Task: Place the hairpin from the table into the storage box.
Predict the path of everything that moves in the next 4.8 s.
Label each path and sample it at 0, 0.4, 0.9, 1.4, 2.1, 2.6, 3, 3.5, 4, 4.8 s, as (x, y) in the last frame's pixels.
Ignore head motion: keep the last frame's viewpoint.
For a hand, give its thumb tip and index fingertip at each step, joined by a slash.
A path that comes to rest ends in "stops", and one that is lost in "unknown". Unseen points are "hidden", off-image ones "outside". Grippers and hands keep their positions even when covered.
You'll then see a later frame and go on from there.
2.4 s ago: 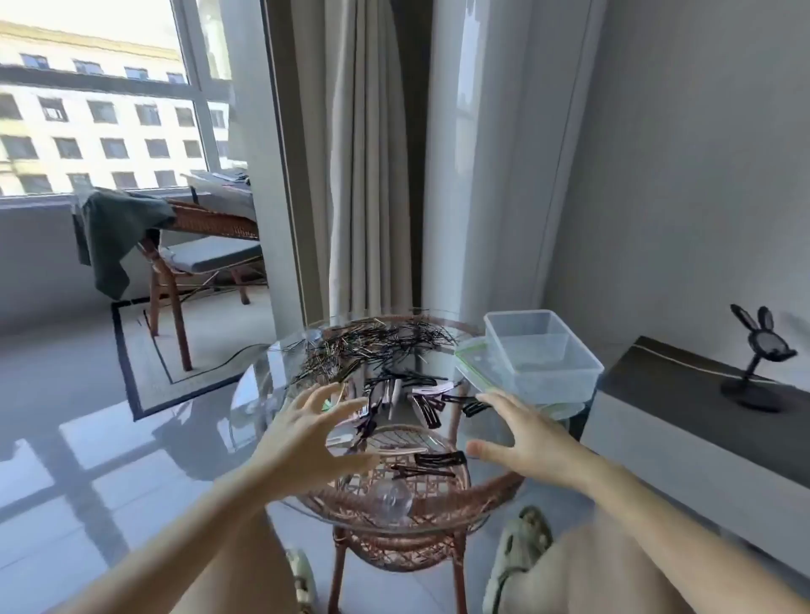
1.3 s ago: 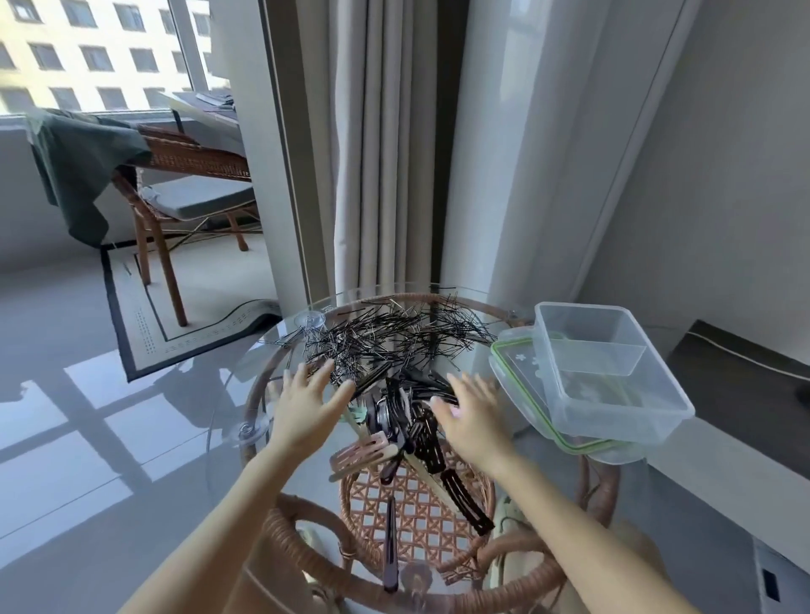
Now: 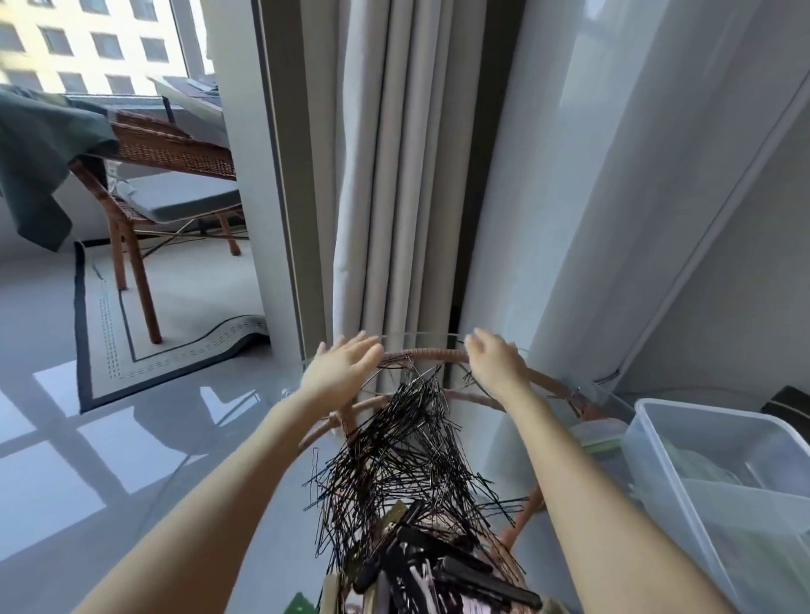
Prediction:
clear plastic storage box: (728, 506) (728, 506) (728, 506) (728, 506) (804, 574) outside stops
pile of black bobby pins: (405, 462) (409, 479) (413, 557) (423, 600) outside stops
black hair clips: hidden hidden hidden hidden hidden outside outside outside (759, 603) outside
left hand: (383, 349)/(382, 337) (405, 402)/(412, 383) (348, 476)/(360, 451) outside/(379, 552) outside outside outside outside outside outside/(668, 602)
right hand: (471, 336)/(473, 334) (417, 406)/(405, 389) (521, 509)/(490, 472) outside outside outside outside outside outside/(768, 587) outside

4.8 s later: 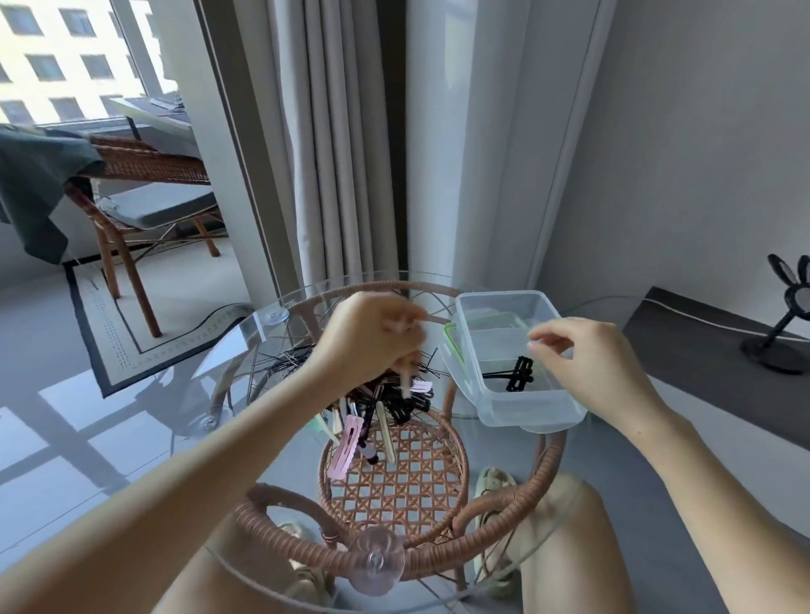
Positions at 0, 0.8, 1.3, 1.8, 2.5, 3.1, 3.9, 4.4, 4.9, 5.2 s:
pink hair clip: (346, 447) (345, 441) (358, 468) (362, 472) (497, 354) (535, 413) (535, 413) (535, 413) (535, 413) hidden
beige hair clips: (332, 425) (332, 425) (322, 425) (311, 422) (295, 418) (528, 328) (500, 364) stops
black wavy hair clips: hidden hidden hidden hidden (335, 450) (337, 451) (339, 451) (367, 439) (365, 396) (465, 322)
long dark hair clip: hidden hidden hidden hidden hidden hidden hidden (385, 417) (508, 340) (530, 385)
left hand: (423, 332)/(427, 314) (330, 443)/(327, 395) (345, 411)/(342, 418) (335, 435)/(327, 412) (298, 433)/(303, 434) (521, 348)/(518, 349) (348, 462)/(350, 400) (322, 477)/(335, 456) (337, 413)/(340, 412) (451, 331)/(456, 328)
right hand: (533, 342)/(528, 336) (314, 463)/(364, 391) (378, 433)/(372, 410) (369, 432)/(387, 428) (494, 321)/(501, 327) (572, 327)/(561, 335) (365, 452)/(391, 376) (414, 441)/(403, 418) (524, 338)/(514, 329) (536, 357)/(519, 349)

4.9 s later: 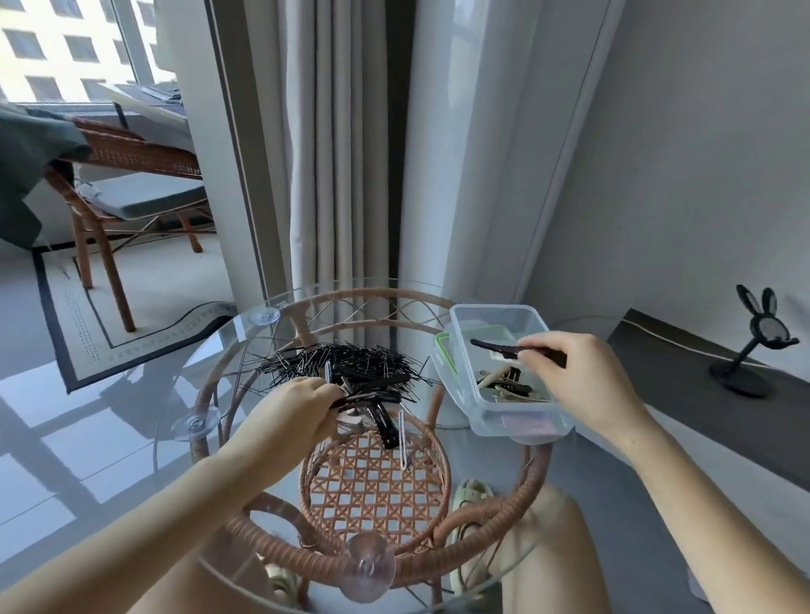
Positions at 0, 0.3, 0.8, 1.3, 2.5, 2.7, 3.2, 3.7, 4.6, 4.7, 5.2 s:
green hair clip: (283, 410) (283, 410) (283, 410) (283, 410) (482, 358) (512, 350) (497, 374) hidden hidden hidden hidden
black wavy hair clips: (361, 400) (465, 332) (520, 382) (520, 382) hidden hidden hidden hidden hidden hidden hidden
long dark hair clip: (509, 351) (529, 395) (529, 395) (529, 395) hidden hidden hidden hidden hidden hidden hidden
long brown hair clips: hidden hidden hidden (356, 403) (521, 348) (545, 314) (515, 386) (518, 383) (518, 383) (518, 383) hidden
black snap hair clips: hidden hidden hidden hidden hidden hidden hidden (370, 400) (357, 404) (358, 401) (478, 340)
left hand: (332, 416)/(334, 415) (451, 339)/(456, 337) (500, 349)/(505, 338) (322, 441)/(295, 390) (481, 326)/(444, 305) (537, 363)/(506, 328) (421, 360)/(419, 350) (360, 449)/(369, 420) (349, 421)/(354, 415) (346, 417)/(354, 407) (376, 331)/(385, 328)
right hand: (520, 350)/(510, 341) (528, 369)/(512, 361) (557, 349)/(546, 339) (336, 437)/(385, 375) (520, 334)/(498, 317) (550, 311)/(539, 300) (538, 367)/(506, 366) (406, 377)/(383, 361) (363, 405)/(360, 393) (383, 401)/(371, 404) (488, 340)/(487, 354)

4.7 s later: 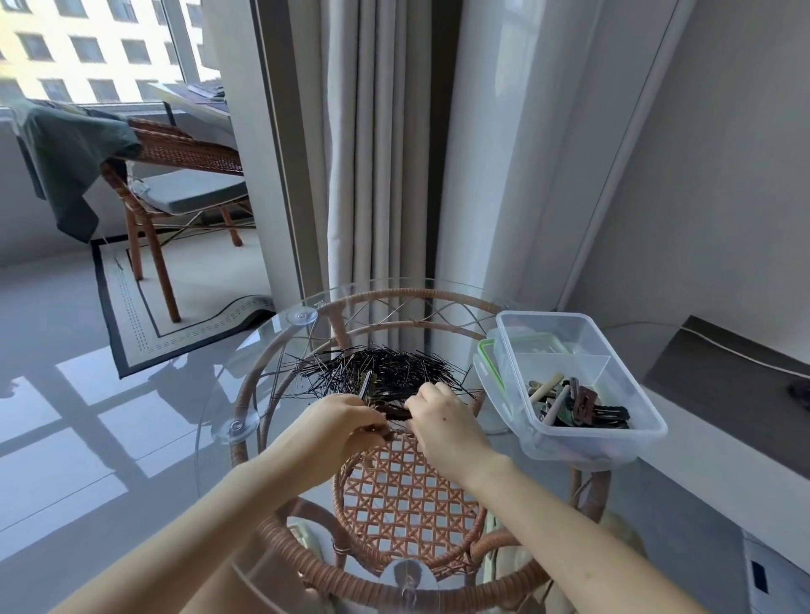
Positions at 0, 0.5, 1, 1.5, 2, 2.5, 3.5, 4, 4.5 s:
mustard yellow hair clip: hidden hidden hidden hidden (369, 397) (369, 397) (378, 392) (367, 398) (386, 394)
black snap hair clips: (397, 411) (534, 356) (599, 406) (599, 406) (599, 406) (599, 406) hidden hidden hidden
left hand: (386, 430)/(394, 419) (423, 343)/(432, 339) (587, 356)/(582, 359) (413, 351)/(418, 355) (364, 402)/(348, 400) (346, 387)/(352, 390) (380, 399)/(362, 402) (352, 411)/(349, 422) (364, 415)/(358, 438)
right hand: (423, 412)/(411, 415) (544, 355)/(544, 372) (605, 373)/(592, 364) (459, 418)/(470, 411) (446, 389)/(430, 397) (391, 382)/(388, 387) (488, 374)/(480, 388) (453, 400)/(444, 409) (371, 398)/(390, 415)

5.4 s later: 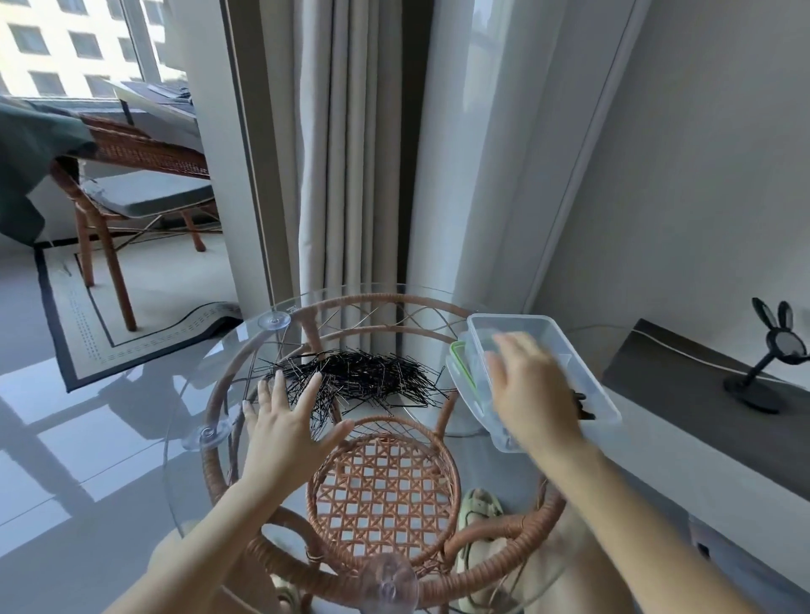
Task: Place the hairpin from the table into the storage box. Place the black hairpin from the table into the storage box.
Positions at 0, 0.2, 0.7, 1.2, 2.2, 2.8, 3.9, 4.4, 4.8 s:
pile of black bobby pins: (357, 379) (357, 379) (358, 380) (352, 433) (352, 433) (344, 427) (359, 434) stops
mustard yellow hair clip: (525, 391) (562, 391) stops
left hand: (353, 420)/(319, 365) (349, 391)/(308, 345) (360, 347)/(356, 342) (345, 347)/(354, 351) (362, 379)/(374, 377) (324, 447)/(321, 394) (330, 425)/(318, 403) (317, 426)/(320, 413) (308, 408)/(314, 404)
right hand: (488, 350)/(492, 340) (392, 398)/(410, 363) (372, 363)/(381, 345) (409, 372)/(406, 354) (393, 445)/(398, 377) (374, 419)/(371, 402) (498, 342)/(505, 340) (485, 335)/(490, 341) (448, 353)/(471, 374)

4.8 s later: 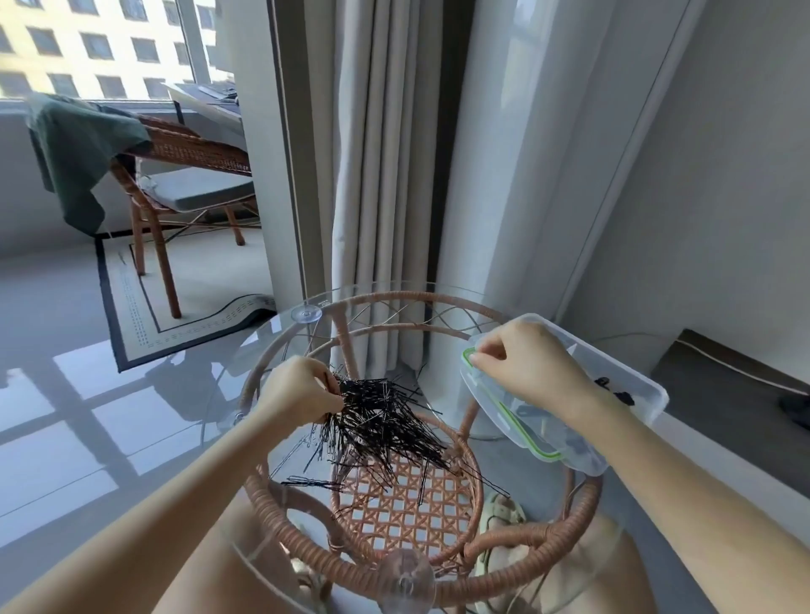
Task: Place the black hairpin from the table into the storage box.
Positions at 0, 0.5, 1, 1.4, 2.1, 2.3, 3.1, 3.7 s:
pile of black bobby pins: (380, 427) (380, 427) (380, 427) (380, 427) (380, 427) (378, 425) (378, 440) (386, 450)
small bunch of black bobby pins: (523, 358) (533, 357) (545, 355) hidden hidden hidden hidden hidden
small bunch of black bobby pins: (339, 395) (369, 340) (521, 322) (521, 361) stops
left hand: (335, 401)/(340, 397) (377, 333)/(382, 325) (527, 310)/(533, 306) (525, 350)/(526, 349) (382, 357)/(389, 349) (352, 373)/(349, 358) (380, 375)/(392, 381) (357, 457)/(348, 425)
right hand: (475, 355)/(498, 376) (515, 357)/(524, 372) (609, 363)/(602, 360) (607, 380)/(603, 377) (452, 417)/(450, 378) (428, 388)/(442, 363) (383, 405)/(377, 384) (392, 510)/(427, 437)

